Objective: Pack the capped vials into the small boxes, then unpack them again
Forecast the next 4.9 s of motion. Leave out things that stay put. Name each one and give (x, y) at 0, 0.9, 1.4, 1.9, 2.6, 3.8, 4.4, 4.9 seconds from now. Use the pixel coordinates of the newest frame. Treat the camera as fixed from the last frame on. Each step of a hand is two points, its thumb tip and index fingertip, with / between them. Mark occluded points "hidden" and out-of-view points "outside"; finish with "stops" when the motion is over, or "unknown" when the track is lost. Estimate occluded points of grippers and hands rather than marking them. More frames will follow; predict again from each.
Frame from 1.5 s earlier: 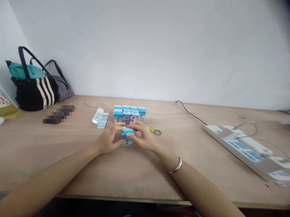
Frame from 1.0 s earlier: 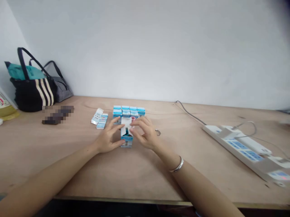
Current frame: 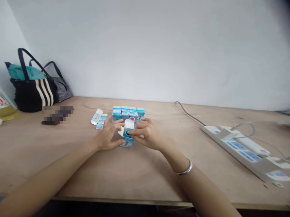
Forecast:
small blue and white carton: (127, 137) (121, 135) (122, 139) (122, 140) (121, 139) (127, 143) (127, 139) (128, 141)
teal-capped vial: (128, 133) (126, 134) (131, 136) (139, 125) stops
left hand: (123, 140)/(122, 131) (119, 138)/(123, 131) (123, 140)/(131, 131) (122, 143)/(128, 135) (119, 144)/(121, 133) (120, 147)/(123, 131) (121, 135)/(122, 130) (121, 148)/(127, 134)
right hand: (132, 134)/(129, 135) (132, 137)/(129, 137) (139, 136)/(138, 137) (143, 123)/(142, 122) (148, 137)/(149, 137) (132, 138)/(134, 134) (128, 143)/(125, 136) (128, 147)/(126, 135)

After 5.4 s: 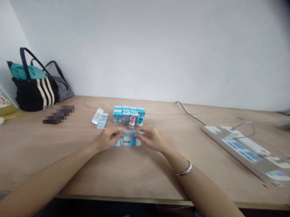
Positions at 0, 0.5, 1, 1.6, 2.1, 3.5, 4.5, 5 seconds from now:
small blue and white carton: (128, 139) (128, 142) (100, 116) hidden hidden (103, 122) stops
small blue and white carton: (118, 116) (118, 116) (118, 116) (118, 116) (118, 121) (127, 143) (129, 146) (122, 144)
green-capped vial: hidden hidden hidden hidden hidden (127, 137) (126, 141) (134, 136)
left hand: (123, 135)/(126, 131) (122, 138)/(125, 139) (95, 113)/(92, 109) (115, 121)/(115, 109) (116, 122)/(117, 117) (126, 148)/(129, 132) (125, 149)/(123, 138) (124, 143)/(129, 136)
right hand: (136, 134)/(133, 132) (137, 140)/(136, 141) (134, 140)/(131, 133) (134, 143)/(132, 136) (133, 142)/(131, 136) (136, 126)/(138, 123) (131, 141)/(128, 139) (129, 145)/(129, 147)

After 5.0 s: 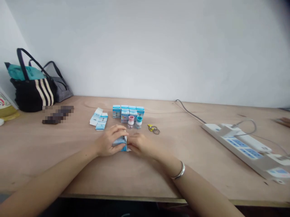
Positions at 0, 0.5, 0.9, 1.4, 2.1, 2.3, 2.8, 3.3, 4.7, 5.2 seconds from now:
small blue and white carton: (121, 143) (120, 144) (122, 142) (122, 142) (119, 141) (120, 141) (125, 141) (127, 138) (129, 138) (127, 142)
green-capped vial: (133, 135) (139, 132) (147, 124) (145, 121) stops
key ring with yellow tag: hidden (136, 146) (136, 146) (136, 146) (136, 146) (137, 147) (154, 128) stops
left hand: (123, 142)/(127, 135) (124, 144)/(129, 134) (125, 143)/(130, 132) (125, 144)/(130, 134) (120, 145)/(125, 130) (117, 144)/(123, 129) (124, 149)/(128, 134) (124, 146)/(125, 132) (122, 138)/(126, 138) (123, 136)/(124, 135)
right hand: (128, 144)/(128, 146) (147, 128)/(147, 131) (150, 121)/(150, 121) (148, 119)/(147, 120) (140, 146)/(142, 140) (144, 147)/(144, 149) (155, 127)/(158, 129) (127, 145)/(126, 137) (136, 139)/(131, 138) (133, 137)/(135, 137)

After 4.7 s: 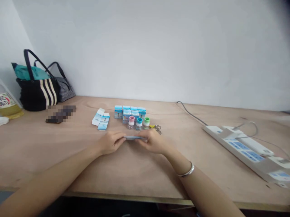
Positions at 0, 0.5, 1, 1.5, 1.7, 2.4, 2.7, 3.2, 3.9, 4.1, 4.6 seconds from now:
small blue and white carton: (132, 138) (130, 142) (100, 116) (103, 119) stops
small blue and white carton: (118, 112) (118, 112) (118, 112) (118, 112) (119, 112) (130, 135) (131, 138) (133, 140) (133, 142) (133, 141) (127, 141)
teal-capped vial: hidden hidden hidden hidden hidden hidden hidden (133, 138) (131, 137) (131, 137) (137, 133)
left hand: (124, 138)/(128, 138) (125, 136)/(126, 136) (95, 116)/(92, 109) (112, 115)/(113, 108) (118, 112)/(120, 105) (128, 140)/(129, 129) (129, 142)/(126, 126) (132, 147)/(135, 132) (129, 143)/(129, 133) (129, 144)/(127, 136) (127, 142)/(131, 137)
right hand: (138, 139)/(133, 139) (135, 137)/(137, 137) (134, 140)/(133, 134) (133, 141)/(133, 135) (133, 141)/(133, 135) (131, 140)/(131, 126) (131, 136)/(132, 130) (139, 122)/(142, 119) (136, 137)/(132, 134) (138, 133)/(141, 136) (132, 142)/(134, 145)

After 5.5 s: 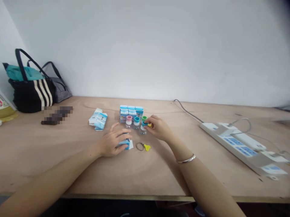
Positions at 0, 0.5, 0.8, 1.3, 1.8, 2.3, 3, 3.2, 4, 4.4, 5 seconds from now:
small blue and white carton: (124, 144) (122, 140) (124, 138) (125, 142) (126, 139) (129, 139) (129, 143) (129, 142) (125, 141) (100, 118) hidden
key ring with yellow tag: (143, 146) (145, 148) (146, 149) (158, 128) (155, 127) stops
left hand: (126, 144)/(131, 138) (122, 145)/(123, 129) (122, 142)/(125, 130) (122, 146)/(129, 133) (122, 144)/(124, 129) (124, 136)/(125, 132) (120, 145)/(126, 138) (122, 147)/(127, 144) (120, 135)/(122, 136) (95, 116)/(95, 110) (110, 118)/(110, 112)
right hand: (146, 126)/(146, 123) (146, 152)/(153, 148) (144, 154)/(149, 146) (157, 130)/(157, 127) (155, 115)/(157, 117) (129, 143)/(126, 136) (130, 148)/(126, 141) (132, 149)/(128, 147) (132, 138)/(132, 131) (131, 139)/(130, 132) (131, 142)/(129, 138)

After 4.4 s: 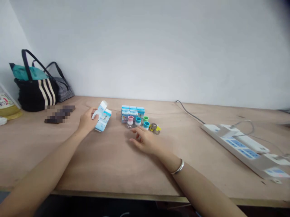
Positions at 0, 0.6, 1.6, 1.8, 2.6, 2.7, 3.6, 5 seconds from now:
small blue and white carton: (102, 118) hidden hidden (110, 117) stops
small blue and white carton: (126, 116) (126, 116) (116, 112) (123, 128) (131, 139) (131, 140) (130, 143) (125, 143)
left hand: (97, 115)/(97, 110) (112, 117)/(112, 112) (116, 114)/(116, 104) (123, 130)/(125, 120) (131, 148)/(129, 129) (131, 147)/(130, 129) (129, 145)/(131, 131) (127, 144)/(131, 138)
right hand: (133, 139)/(131, 132) (132, 142)/(131, 138) (129, 139)/(128, 135) (132, 136)/(129, 127) (138, 122)/(141, 121) (137, 127)/(142, 130) (131, 136)/(137, 136) (131, 147)/(133, 149)

